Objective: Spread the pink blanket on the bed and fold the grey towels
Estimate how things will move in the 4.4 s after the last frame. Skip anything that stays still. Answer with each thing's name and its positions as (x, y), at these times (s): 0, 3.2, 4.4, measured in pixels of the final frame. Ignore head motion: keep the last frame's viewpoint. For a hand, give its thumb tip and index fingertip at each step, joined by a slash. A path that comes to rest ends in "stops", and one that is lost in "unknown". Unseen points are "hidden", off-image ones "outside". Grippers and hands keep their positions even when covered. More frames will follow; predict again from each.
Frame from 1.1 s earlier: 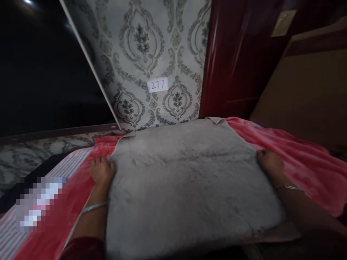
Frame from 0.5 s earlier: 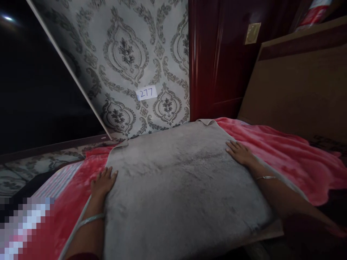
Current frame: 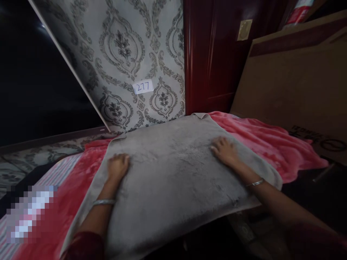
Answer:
left hand: (129, 158)/(128, 156) (99, 175)/(99, 170) (134, 155)/(135, 148)

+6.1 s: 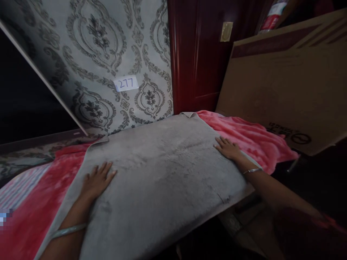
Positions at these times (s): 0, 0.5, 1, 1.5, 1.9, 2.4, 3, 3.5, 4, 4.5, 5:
left hand: (114, 170)/(113, 162) (105, 195)/(103, 183) (157, 217)/(156, 193) (129, 242)/(124, 216) (109, 254)/(104, 231) (100, 228)/(96, 212) (46, 253)/(58, 230) outside/(11, 259) outside outside (124, 176)/(125, 166)
right hand: (214, 146)/(215, 139) (219, 155)/(219, 148) (188, 185)/(182, 172) (172, 179)/(165, 165) (179, 241)/(161, 216) (149, 190)/(143, 176) (133, 186)/(130, 173) outside outside (139, 200)/(132, 185) (163, 179)/(157, 167)

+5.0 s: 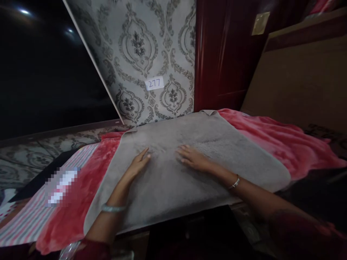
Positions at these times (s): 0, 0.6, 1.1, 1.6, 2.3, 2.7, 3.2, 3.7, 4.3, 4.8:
left hand: (150, 155)/(149, 148) (168, 153)/(167, 146) (171, 152)/(167, 146) (171, 152)/(167, 146) (169, 152)/(167, 145) (167, 152)/(165, 145) (168, 153)/(166, 146) (168, 153)/(167, 146) (159, 147)/(162, 145) (148, 142)/(156, 142)
right hand: (180, 162)/(175, 153) (192, 180)/(181, 168) (199, 176)/(189, 163) (208, 168)/(200, 156) (221, 149)/(217, 141) (218, 149)/(215, 141) (211, 141)/(212, 135) (191, 166)/(182, 158) (181, 195)/(168, 185) (167, 211)/(153, 199)

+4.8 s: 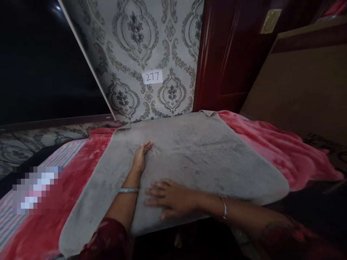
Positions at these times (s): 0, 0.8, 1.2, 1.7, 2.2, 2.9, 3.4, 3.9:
left hand: (142, 142)/(151, 142) (117, 146)/(132, 139) (121, 144)/(133, 140) (131, 140)/(140, 141) (138, 141)/(142, 141) (143, 142)/(145, 141) (153, 151)/(152, 143) (153, 158)/(154, 149)
right hand: (159, 224)/(144, 208) (156, 173)/(153, 159) (169, 182)/(159, 172) (191, 225)/(172, 203) (203, 167)/(198, 154) (217, 151)/(215, 142) (227, 147)/(227, 140) (226, 170)/(219, 158)

